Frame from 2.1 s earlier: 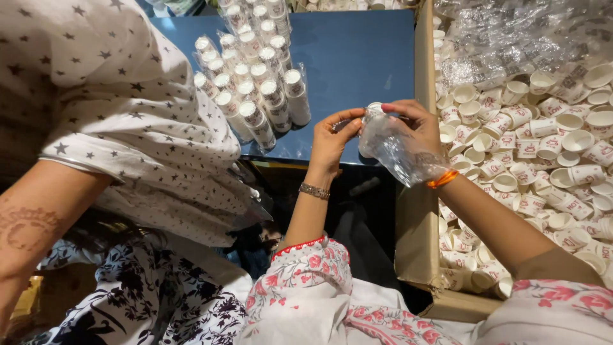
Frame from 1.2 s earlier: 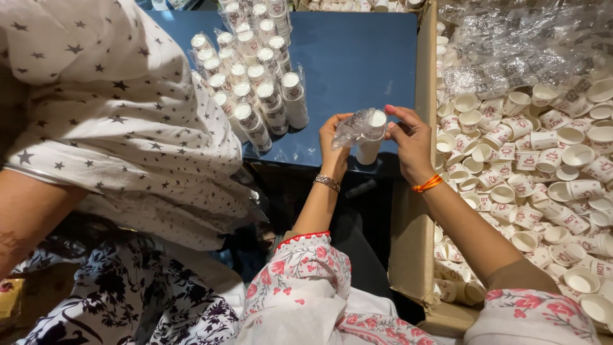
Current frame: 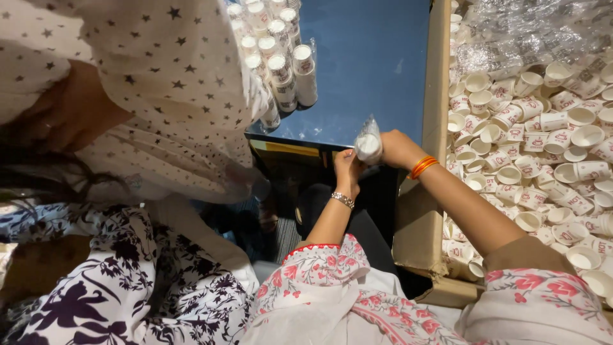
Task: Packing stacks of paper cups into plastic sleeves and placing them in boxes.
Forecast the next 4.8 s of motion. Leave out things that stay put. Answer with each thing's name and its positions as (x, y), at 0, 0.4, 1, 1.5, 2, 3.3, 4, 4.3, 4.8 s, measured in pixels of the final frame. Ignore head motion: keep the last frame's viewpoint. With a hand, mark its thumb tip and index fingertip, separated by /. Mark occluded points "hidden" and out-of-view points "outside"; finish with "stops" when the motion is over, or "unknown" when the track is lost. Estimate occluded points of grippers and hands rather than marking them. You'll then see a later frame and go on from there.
stack of paper cups: (369, 149) (378, 168) (375, 193) (388, 188) (397, 180) (318, 78) stops
clear plastic sleeve: (369, 141) (383, 176) (378, 199) (389, 193) (400, 187) (318, 78) stops
left hand: (359, 145)/(360, 151) (343, 133)/(345, 141) (341, 132)/(340, 139) (367, 144)/(370, 151) (385, 172)/(390, 147) (537, 213)/(561, 197) (520, 196)/(521, 162) (513, 192)/(512, 163) (515, 195)/(513, 166)
right hand: (372, 155)/(373, 145) (366, 154)/(363, 128) (360, 151)/(363, 141) (370, 142)/(373, 132) (381, 136)/(382, 127) (473, 227)/(462, 216) (522, 170)/(523, 159) (494, 238)/(495, 232) (491, 238)/(488, 234)

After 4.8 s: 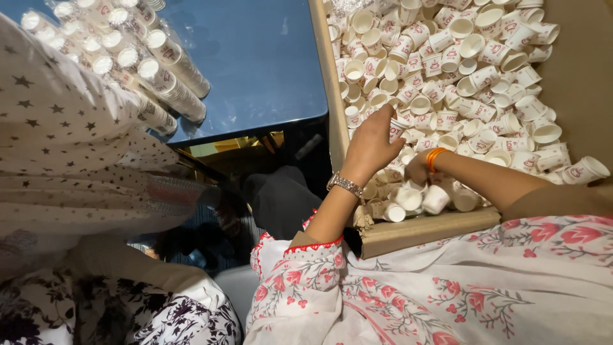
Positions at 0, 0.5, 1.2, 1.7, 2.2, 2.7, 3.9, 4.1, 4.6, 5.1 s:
stack of paper cups: (395, 129) (393, 127) (395, 130) (391, 117) (392, 117) (388, 114) (393, 122) stops
left hand: (403, 140)/(392, 113) (394, 141)/(393, 94) (411, 145)/(388, 97) (407, 122)/(385, 98) (407, 124)/(387, 101) (406, 120)/(381, 98) (408, 131)/(391, 94) (408, 133)/(390, 96) stops
right hand: (414, 178)/(413, 175) (416, 105)/(411, 102) (392, 97)/(391, 91) (394, 142)/(393, 140) (380, 207)/(352, 189) (418, 86)/(413, 68) (474, 64)/(478, 50) (500, 84)/(516, 63) (392, 164)/(399, 155) (414, 106)/(410, 102)

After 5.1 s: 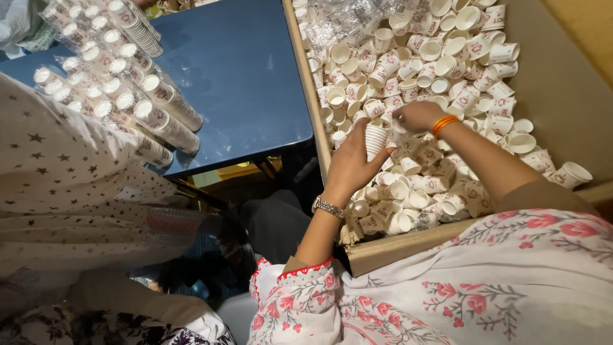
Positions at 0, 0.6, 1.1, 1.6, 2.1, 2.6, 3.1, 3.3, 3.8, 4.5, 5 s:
stack of paper cups: (375, 141) (374, 139) (371, 134) (371, 138) (366, 137) (365, 139) (363, 139) (365, 139) (363, 139) (365, 137) (368, 137)
left hand: (390, 151)/(365, 118) (383, 158)/(369, 117) (381, 148)/(360, 109) (380, 153)/(364, 112) (376, 149)/(357, 107) (375, 152)/(356, 112) (373, 154)/(356, 113) (375, 153)/(356, 112) (379, 149)/(345, 100) (375, 154)/(357, 111) (378, 156)/(361, 112)
right hand: (400, 121)/(396, 118) (377, 123)/(371, 112) (380, 96)/(374, 107) (439, 84)/(444, 79) (384, 126)/(380, 132) (363, 178)/(360, 170) (346, 198)/(337, 188) (351, 185)/(343, 176) (381, 106)/(379, 110) (425, 95)/(426, 79) (408, 127)/(408, 87)

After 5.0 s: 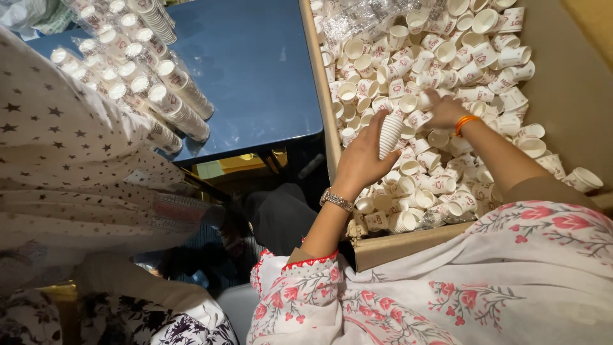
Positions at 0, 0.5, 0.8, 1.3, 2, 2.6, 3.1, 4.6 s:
white printed paper cup: hidden (400, 97) (412, 94) (405, 99) (397, 97) (400, 80) (387, 97) hidden
left hand: (397, 154)/(383, 109) (398, 152)/(382, 106) (398, 152)/(385, 107) (398, 149)/(384, 105) (392, 153)/(381, 106) (392, 155)/(384, 108) (398, 160)/(392, 112) (396, 162)/(398, 113)
right hand: (425, 129)/(428, 89) (402, 110)/(398, 98) (412, 100)/(409, 80) (412, 107)/(401, 90) (399, 105)/(390, 84) (401, 80)/(391, 79) (399, 102)/(389, 104) (415, 108)/(414, 111)

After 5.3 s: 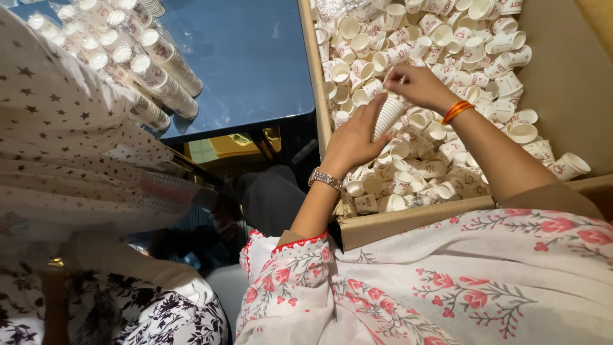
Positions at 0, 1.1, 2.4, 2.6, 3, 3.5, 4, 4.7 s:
stack of paper cups: (388, 115) (394, 111) (381, 108) (385, 103) (380, 105) (383, 107) (385, 109) (294, 107)
left hand: (388, 140)/(383, 93) (395, 140)/(391, 86) (389, 134)/(370, 80) (389, 133)/(370, 77) (387, 127)/(366, 78) (387, 132)/(368, 83) (390, 133)/(371, 83) (290, 100)/(281, 79)
right hand: (386, 86)/(387, 84) (393, 69)/(386, 87) (377, 86)/(374, 76) (390, 71)/(386, 58) (394, 66)/(391, 65) (381, 172)/(383, 166) (408, 69)/(400, 64) (401, 72)/(397, 70)

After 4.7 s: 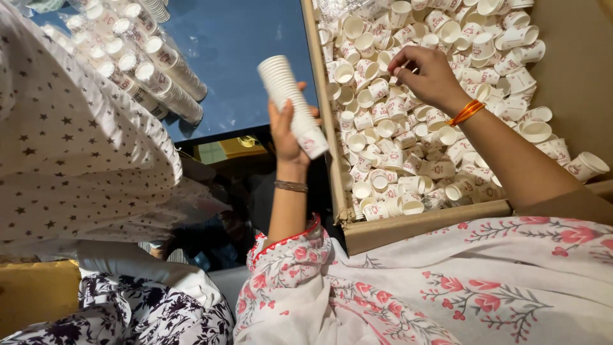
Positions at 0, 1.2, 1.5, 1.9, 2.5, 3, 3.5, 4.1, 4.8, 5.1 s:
stack of paper cups: (292, 105) (250, 83) stops
clear plastic sleeve: hidden hidden hidden hidden hidden (315, 6) (280, 63) (306, 165) (306, 148) (213, 19)
left hand: (288, 99)/(279, 78) (302, 109)/(304, 105) (343, 129)/(352, 116) (398, 160)/(402, 148) (385, 160)/(388, 147) (381, 120)/(374, 98) (310, 116)/(312, 105) (304, 117)/(312, 112) (262, 101)/(271, 104) (221, 65)/(234, 75)
right hand: (400, 66)/(395, 64) (392, 131)/(385, 122) (394, 136)/(389, 128) (389, 158)/(378, 142) (370, 39)/(362, 10) (354, 21)/(344, 3) (319, 68)/(304, 63) (299, 122)/(296, 123) (290, 89)/(287, 89) (262, 32)/(261, 30)

